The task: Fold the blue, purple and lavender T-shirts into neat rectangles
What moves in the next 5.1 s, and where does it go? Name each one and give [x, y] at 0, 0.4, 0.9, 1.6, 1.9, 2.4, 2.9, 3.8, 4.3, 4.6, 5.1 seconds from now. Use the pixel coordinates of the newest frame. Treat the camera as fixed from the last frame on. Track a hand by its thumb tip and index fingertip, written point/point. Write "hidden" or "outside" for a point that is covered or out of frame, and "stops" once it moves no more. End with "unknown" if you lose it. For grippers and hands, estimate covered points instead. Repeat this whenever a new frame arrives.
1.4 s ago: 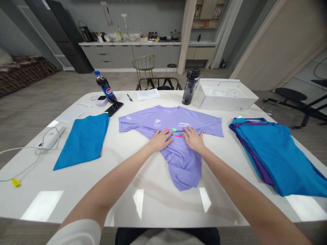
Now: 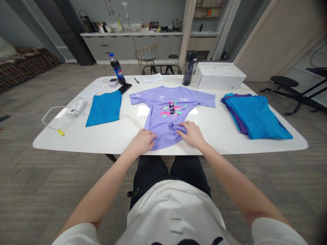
lavender T-shirt: [169, 114] [172, 118] [174, 119] [174, 118] [174, 120] [175, 121] [176, 123] [173, 121] [171, 123] [172, 124] [173, 120]
left hand: [152, 141]/[155, 141] [155, 146]/[153, 144] [169, 147]/[167, 146] [169, 128]/[167, 120] [163, 122]/[159, 115] [154, 100]/[150, 97] [157, 96]/[155, 94] [156, 95]/[154, 92] [183, 86]/[183, 87] stops
right hand: [178, 130]/[178, 124] [219, 141]/[220, 138] [206, 139]/[209, 140] [195, 123]/[195, 119] [188, 120]/[191, 114] [185, 104]/[189, 100] [188, 95]/[190, 94] [202, 91]/[204, 92] [213, 92]/[213, 92] [214, 91]/[213, 92] [215, 88]/[215, 90]

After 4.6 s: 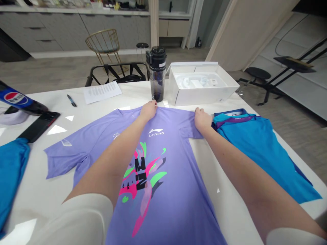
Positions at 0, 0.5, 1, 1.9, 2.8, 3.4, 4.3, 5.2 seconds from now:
lavender T-shirt: [142, 178] [143, 175] [135, 183] [133, 179] [131, 196] [132, 199] [128, 237] outside
left hand: [156, 106]/[157, 105] [155, 105]/[157, 106] [125, 106]/[127, 107] [100, 130]/[102, 128] [119, 177]/[123, 160] [121, 176]/[125, 158] [153, 204]/[162, 196] outside
right hand: [198, 112]/[197, 111] [200, 111]/[200, 113] [104, 108]/[112, 117] [142, 105]/[141, 103] [136, 143]/[139, 131] [153, 188]/[153, 176] outside outside

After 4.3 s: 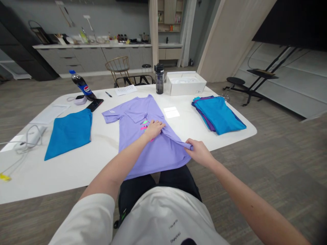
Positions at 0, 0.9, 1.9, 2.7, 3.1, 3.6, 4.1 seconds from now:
lavender T-shirt: [150, 135] [145, 136] [146, 134] [147, 131] [147, 128] stops
left hand: [160, 128]/[164, 128] [158, 159]/[164, 159] [147, 132]/[149, 130] [139, 107]/[136, 104] [138, 101]/[136, 101] [132, 102]/[130, 103] [111, 109]/[107, 110]
right hand: [187, 148]/[185, 147] [180, 164]/[175, 159] [162, 129]/[162, 127] [153, 99]/[155, 101] [153, 96]/[156, 96] [155, 98]/[157, 100] [129, 101]/[128, 97]

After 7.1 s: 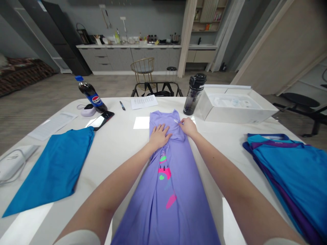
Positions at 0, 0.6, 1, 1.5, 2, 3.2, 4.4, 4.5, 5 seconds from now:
lavender T-shirt: [168, 167] [169, 172] [169, 180] [170, 187] [170, 198] [177, 207] [175, 220] [175, 209] [174, 189]
left hand: [171, 134]/[169, 127] [171, 133]/[168, 126] [162, 139]/[162, 134] [146, 184]/[144, 176] [129, 244]/outside outside outside [158, 217]/[164, 203] [169, 150]/[165, 139]
right hand: [179, 122]/[181, 122] [178, 137]/[179, 132] [181, 152]/[181, 145] [178, 158]/[179, 151] [147, 184]/[140, 177] outside/[192, 226] outside [190, 231]/[196, 236] [195, 173]/[196, 172]

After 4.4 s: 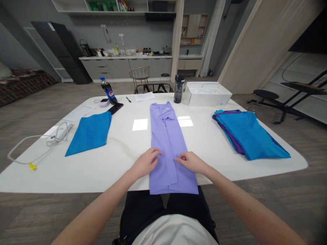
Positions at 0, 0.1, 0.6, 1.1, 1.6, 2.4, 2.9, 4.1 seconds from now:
lavender T-shirt: [168, 142] [169, 142] [169, 142] [168, 142] [169, 142] [169, 142] [168, 143] [165, 119]
left hand: [157, 157]/[163, 156] [159, 144]/[162, 139] [164, 120]/[162, 115] [165, 120]/[162, 114] [165, 121]/[164, 117] [155, 139]/[161, 138] [150, 185]/[159, 188] [154, 102]/[154, 102]
right hand: [176, 159]/[182, 164] [177, 151]/[181, 155] [180, 129]/[182, 131] [171, 108]/[171, 108] [170, 115]/[170, 113] [195, 172]/[190, 171] [196, 179]/[192, 182] [172, 101]/[172, 104]

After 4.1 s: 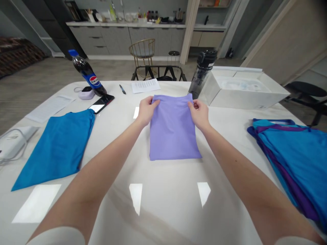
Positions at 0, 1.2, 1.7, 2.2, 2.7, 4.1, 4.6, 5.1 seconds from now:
lavender T-shirt: [173, 129] [169, 125] [170, 130] [173, 135] [173, 145] [170, 174] [170, 177] outside
left hand: [158, 100]/[158, 100] [170, 124]/[169, 119] [173, 149]/[176, 137] [157, 164]/[158, 151] [149, 169]/[152, 162] [150, 142]/[147, 128] [153, 140]/[152, 139] [262, 196]/[248, 183]
right hand: [188, 100]/[188, 104] [174, 127]/[173, 120] [175, 149]/[176, 137] [193, 166]/[196, 153] [199, 168]/[199, 169] [184, 140]/[189, 137] [192, 142]/[190, 142] outside

